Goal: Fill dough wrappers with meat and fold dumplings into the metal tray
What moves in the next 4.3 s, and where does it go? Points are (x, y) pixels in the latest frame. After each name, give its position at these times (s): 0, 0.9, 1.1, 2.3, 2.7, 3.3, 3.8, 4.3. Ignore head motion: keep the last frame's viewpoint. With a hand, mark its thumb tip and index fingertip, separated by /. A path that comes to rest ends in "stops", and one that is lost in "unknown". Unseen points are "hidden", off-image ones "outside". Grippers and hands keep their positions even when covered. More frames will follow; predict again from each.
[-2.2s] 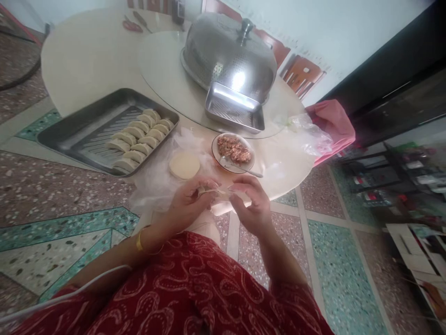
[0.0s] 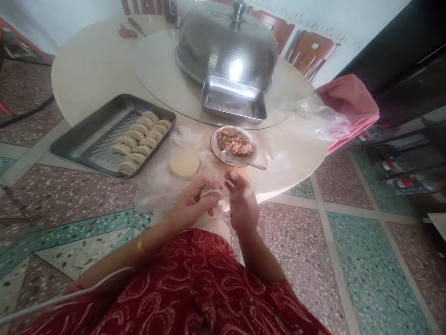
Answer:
folded crescent dumpling: (211, 194) (229, 214) (230, 216) (231, 214) (228, 210) stops
left hand: (218, 196)/(218, 192) (231, 214)/(231, 217) (230, 219)/(234, 216) (232, 212)/(232, 210) (224, 207)/(225, 208) (225, 209)/(224, 211) (225, 211)/(224, 212) (222, 213)/(221, 210)
right hand: (238, 187)/(223, 174) (238, 179)/(224, 189) (238, 179)/(221, 186) (235, 188)/(222, 180) (239, 188)/(220, 175) (238, 188)/(218, 177) stops

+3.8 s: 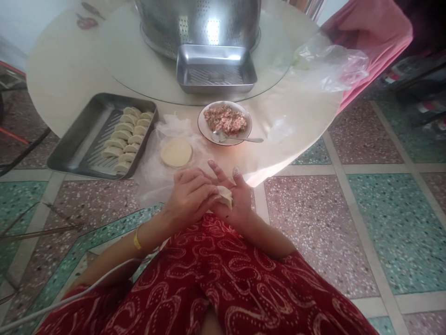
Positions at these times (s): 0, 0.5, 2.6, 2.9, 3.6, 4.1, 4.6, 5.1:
left hand: (219, 194)/(218, 195) (217, 197)/(215, 193) (224, 203)/(223, 202) (226, 204)/(222, 205) (228, 202)/(226, 194) (216, 196)/(213, 197) (209, 196)/(207, 199) (209, 202)/(206, 192)
right hand: (232, 169)/(207, 161) (232, 168)/(209, 163) (224, 172)/(203, 168) (223, 174)/(205, 170) (223, 175)/(213, 179) (234, 171)/(214, 164) (234, 169)/(215, 162) (230, 170)/(209, 164)

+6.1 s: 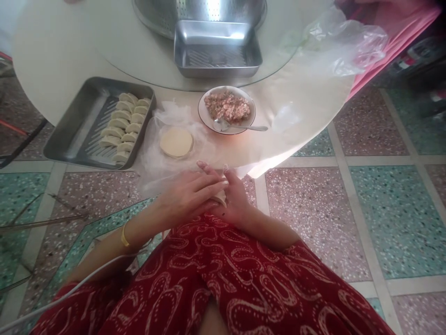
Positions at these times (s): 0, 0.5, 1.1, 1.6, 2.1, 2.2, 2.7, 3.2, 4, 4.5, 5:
folded crescent dumpling: (220, 197) (220, 192) (219, 192) (218, 192) (217, 193) (217, 193) (214, 192) (218, 195) (212, 189) (209, 190) (163, 186)
left hand: (219, 202)/(227, 186) (220, 194)/(226, 185) (221, 196)/(220, 200) (226, 202)/(227, 201) (214, 197)/(217, 193) (213, 197)/(216, 194) (218, 196)/(220, 196) (221, 198)/(223, 189) (203, 192)/(199, 192) (205, 198)/(199, 186) (160, 193)/(170, 181)
right hand: (220, 164)/(194, 164) (221, 165)/(202, 164) (218, 167)/(207, 170) (219, 167)/(209, 171) (220, 167)/(199, 166) (220, 167)/(199, 166) (220, 167)/(201, 169) (221, 167)/(204, 169) (220, 165)/(201, 161) (220, 164)/(199, 162) (169, 157)/(149, 159)

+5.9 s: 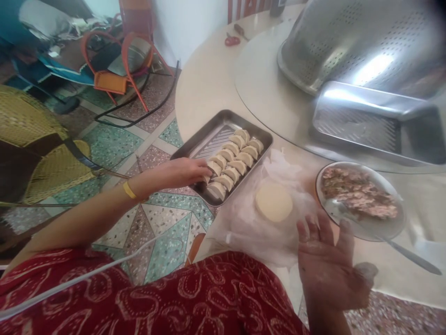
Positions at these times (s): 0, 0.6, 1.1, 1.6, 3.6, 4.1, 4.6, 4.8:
folded crescent dumpling: (220, 197) (204, 174) stops
right hand: (377, 261)/(346, 223) (376, 264)/(343, 225) (374, 263)/(341, 224) (385, 271)/(348, 230) outside/(361, 324) outside/(364, 320) outside/(364, 315) outside/(362, 315)

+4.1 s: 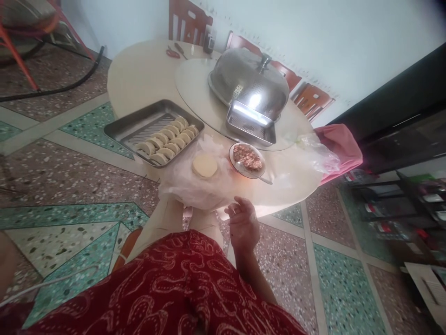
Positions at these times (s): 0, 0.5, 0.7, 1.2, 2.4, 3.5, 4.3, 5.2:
round dough wrapper: (205, 165) (205, 165) (205, 165) (205, 165) (210, 166) (208, 145) (224, 206) (220, 193)
right hand: (252, 211)/(243, 202) (253, 213)/(244, 202) (252, 213)/(244, 204) (240, 208)/(237, 201) (211, 187)/(208, 180) (208, 153)/(205, 153) (227, 193)/(225, 193) (227, 208)/(221, 207)

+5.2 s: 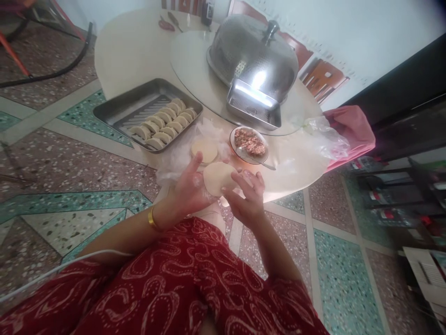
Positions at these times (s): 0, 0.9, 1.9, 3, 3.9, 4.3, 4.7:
round dough wrapper: (219, 178) (225, 193) (232, 182) (228, 180) stops
metal spoon: (261, 163) (261, 163) (279, 149) (262, 154) (261, 151) (266, 152) (262, 153)
left hand: (204, 152)/(232, 164) (221, 172)/(240, 179) (228, 166)/(240, 172) (225, 166)/(237, 170) stops
right hand: (226, 194)/(220, 192) (229, 181)/(228, 181) (286, 167)/(282, 160) (270, 161)/(264, 159) (267, 158)/(260, 157) (276, 160)/(270, 159) (273, 152)/(268, 153)

